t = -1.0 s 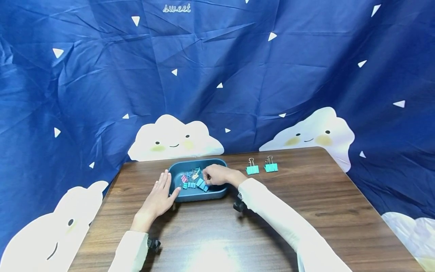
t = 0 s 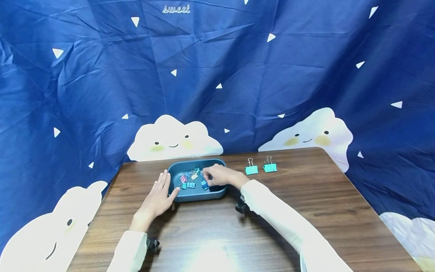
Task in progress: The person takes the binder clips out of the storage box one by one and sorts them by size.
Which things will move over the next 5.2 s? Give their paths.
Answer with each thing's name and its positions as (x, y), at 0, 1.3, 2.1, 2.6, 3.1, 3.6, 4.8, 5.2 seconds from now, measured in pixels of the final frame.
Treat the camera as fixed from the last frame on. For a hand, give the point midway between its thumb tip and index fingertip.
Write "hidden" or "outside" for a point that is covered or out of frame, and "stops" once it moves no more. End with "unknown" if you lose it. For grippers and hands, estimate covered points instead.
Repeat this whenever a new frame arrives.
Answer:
large blue binder clip: (205, 184) (206, 181) (211, 178) (213, 175) (216, 172) (220, 171) (238, 164) (249, 160)
right hand: (213, 181) (212, 177) (216, 174) (219, 172) (222, 169) (225, 167) (245, 160) (256, 157)

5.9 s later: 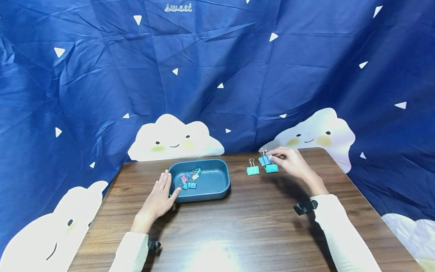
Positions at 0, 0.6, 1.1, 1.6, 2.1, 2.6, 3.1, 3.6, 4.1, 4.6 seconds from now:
large blue binder clip: (265, 159) (276, 158) (282, 158) (285, 160) (289, 162) stops
right hand: (273, 156) (284, 155) (290, 154) (294, 156) (297, 159) stops

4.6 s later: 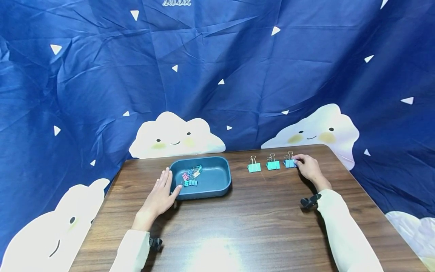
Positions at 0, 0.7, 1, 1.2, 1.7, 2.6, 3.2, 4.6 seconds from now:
right hand: (299, 159) (300, 158) (302, 159) (304, 158) (299, 158) (276, 158) (250, 161) (212, 170)

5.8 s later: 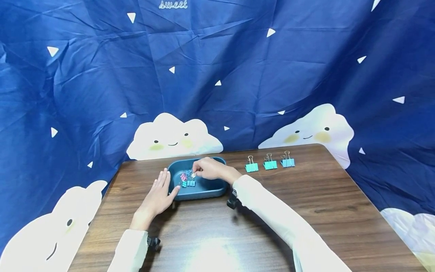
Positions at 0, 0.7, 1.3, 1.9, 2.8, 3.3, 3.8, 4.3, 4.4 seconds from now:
small blue binder clip: (191, 183) (191, 183) (190, 183) (191, 181) (194, 175) (196, 171) (197, 168) stops
right hand: (199, 174) (194, 176) (198, 179) (198, 179) (197, 174) (200, 169) (201, 167) (204, 165) (205, 165)

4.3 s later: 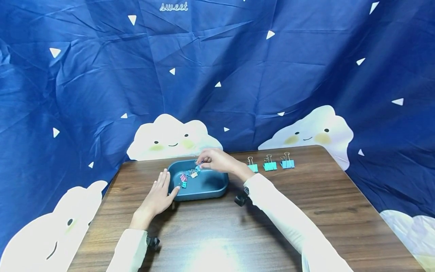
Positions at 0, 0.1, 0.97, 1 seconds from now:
small blue binder clip: (198, 168) (199, 168) (211, 167) (211, 167)
right hand: (204, 166) (204, 166) (216, 164) (216, 164)

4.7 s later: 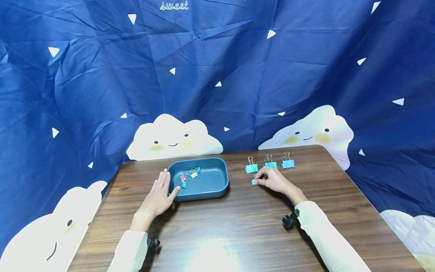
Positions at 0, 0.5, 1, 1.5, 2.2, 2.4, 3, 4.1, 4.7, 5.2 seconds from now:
right hand: (260, 180) (260, 179) (262, 173) (250, 173) (233, 171) (227, 170) (211, 168) (201, 169) (203, 172) (204, 174)

